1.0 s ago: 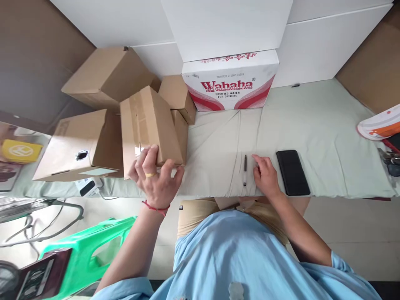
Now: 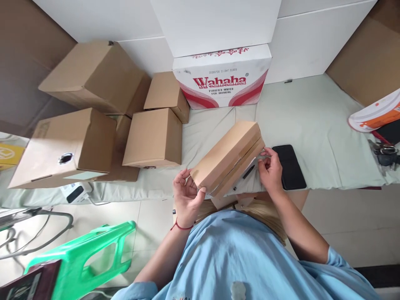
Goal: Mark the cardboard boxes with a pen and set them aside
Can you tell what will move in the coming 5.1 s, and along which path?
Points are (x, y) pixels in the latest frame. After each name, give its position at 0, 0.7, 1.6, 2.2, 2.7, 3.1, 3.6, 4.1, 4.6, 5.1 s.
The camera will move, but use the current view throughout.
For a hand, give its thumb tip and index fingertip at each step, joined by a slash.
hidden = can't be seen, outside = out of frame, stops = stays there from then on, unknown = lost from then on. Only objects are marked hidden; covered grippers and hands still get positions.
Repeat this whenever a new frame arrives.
flat taped cardboard box: (228, 158) (240, 163) (229, 168) (245, 170) (248, 167) (238, 163) (230, 167) (215, 159) (212, 145) (216, 140)
black and white pen: (247, 173) (247, 173) (247, 173) (247, 173) (247, 173) (247, 173) (247, 173) (247, 173) (247, 173) (250, 182)
left hand: (205, 186)/(186, 170) (197, 188)/(194, 169) (185, 186)/(187, 167) (194, 177)/(202, 170) (203, 173)/(214, 174) (195, 165)/(201, 161) (183, 166)/(199, 167) (196, 158)/(193, 155) (230, 174)/(221, 151) (239, 175)/(234, 160)
right hand: (260, 160)/(262, 149) (269, 171)/(278, 150) (268, 188)/(269, 179) (297, 164)/(299, 156) (293, 156)/(296, 148) (285, 161)/(290, 146) (272, 170)/(274, 156) (244, 194)/(237, 180) (257, 170)/(250, 166) (257, 184)/(256, 185)

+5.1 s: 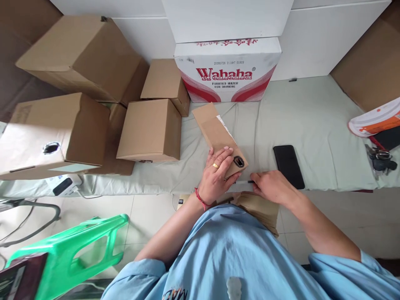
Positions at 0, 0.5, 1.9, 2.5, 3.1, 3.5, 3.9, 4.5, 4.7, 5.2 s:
flat taped cardboard box: (219, 137) (220, 137) (218, 136) (219, 137) (220, 136) (220, 136) (235, 129) (238, 128) (240, 128) (237, 119)
black and white pen: (251, 182) (288, 165) (266, 159) (270, 159) (278, 167) (249, 172) stops
black smartphone: (289, 167) (289, 167) (289, 167) (289, 167) (289, 167) (289, 167) (287, 163) (279, 173) (273, 175) (261, 174)
left hand: (240, 173)/(237, 158) (241, 173)/(229, 152) (242, 172)/(231, 153) (242, 172)/(230, 153) (241, 172)/(230, 152) (241, 173)/(230, 153) (234, 165)/(229, 143) (237, 162)/(237, 147) (237, 161)/(237, 147) (232, 160)/(237, 146)
right hand: (256, 183)/(256, 184) (276, 165)/(274, 165) (245, 157)/(243, 158) (251, 156)/(249, 159) (259, 162)/(257, 155) (270, 170)/(267, 155) (278, 175)/(298, 167) (272, 184)/(287, 171) (261, 189)/(282, 172) (239, 184)/(270, 169)

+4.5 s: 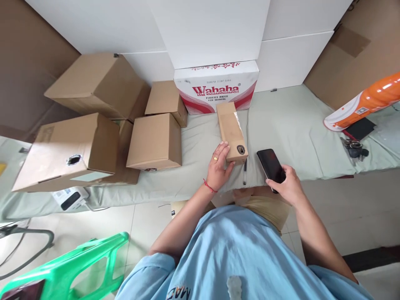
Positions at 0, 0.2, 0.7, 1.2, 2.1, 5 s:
flat taped cardboard box: (231, 132) (233, 132) (230, 124) (230, 123) (223, 130) hidden
plain square cardboard box: (155, 142) (155, 142) (155, 142) (155, 142) (155, 142) (179, 146)
black smartphone: (271, 167) (270, 172) (277, 184) (268, 168) (278, 154) (253, 142)
left hand: (233, 161)/(232, 147) (233, 160)/(232, 147) (229, 160)/(232, 147) (229, 161)/(231, 149) (233, 161)/(217, 153) (168, 162)/(164, 164)
right hand: (267, 179)/(279, 166) (256, 182)/(272, 165) (236, 177)/(260, 161) (235, 175)/(256, 156) (264, 171)/(281, 159) unknown

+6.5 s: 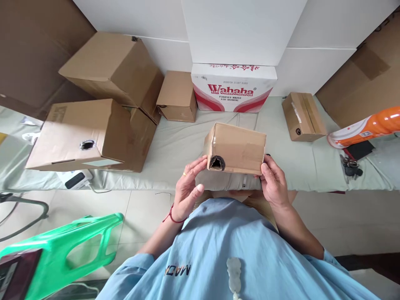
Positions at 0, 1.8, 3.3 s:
plain square cardboard box: (236, 149) (233, 148) (220, 163)
left hand: (202, 185)/(206, 162) (208, 173)/(208, 155) (182, 174)/(207, 170)
right hand: (262, 164)/(255, 155) (267, 171)/(262, 161) (252, 182)/(246, 175)

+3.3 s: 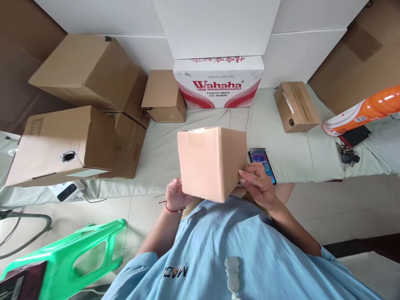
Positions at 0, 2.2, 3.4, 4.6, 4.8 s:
plain square cardboard box: (211, 163) hidden (210, 151) stops
black and white pen: hidden hidden (280, 154) (200, 126) (206, 123)
right hand: (245, 179)/(237, 173) (225, 188)/(207, 189) (272, 148)/(273, 151) (197, 130)/(198, 135) (202, 125)/(204, 132)

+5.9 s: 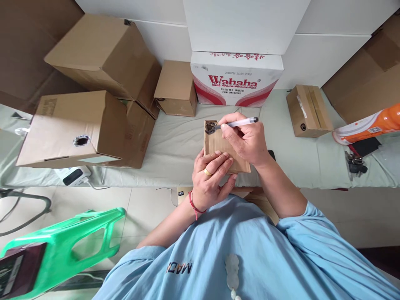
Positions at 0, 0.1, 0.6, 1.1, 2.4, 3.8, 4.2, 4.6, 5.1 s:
plain square cardboard box: (226, 148) (226, 149) (227, 155) (199, 140) (289, 101) stops
printed cardboard box with a hole: (74, 129) (74, 129) (74, 129) (74, 129) (74, 129) (92, 135) (216, 155) (247, 154) (256, 165)
black and white pen: (236, 123) (245, 123) (248, 161) (238, 169) (238, 169) (238, 169) (238, 169) hidden hidden
left hand: (233, 174)/(235, 161) (233, 174)/(235, 161) (220, 186)/(225, 171) (177, 165)/(165, 152) (209, 175)/(208, 168) (75, 165)/(76, 174) (189, 163)/(188, 164) (222, 160)/(215, 156) (234, 187)/(219, 147)
right hand: (223, 124)/(221, 127) (231, 122)/(226, 121) (253, 168)/(242, 154) (226, 145)/(227, 130) (293, 122)/(296, 126) (272, 163)/(272, 163) (262, 163)/(254, 159) (273, 167)/(262, 158) (276, 170)/(274, 157)

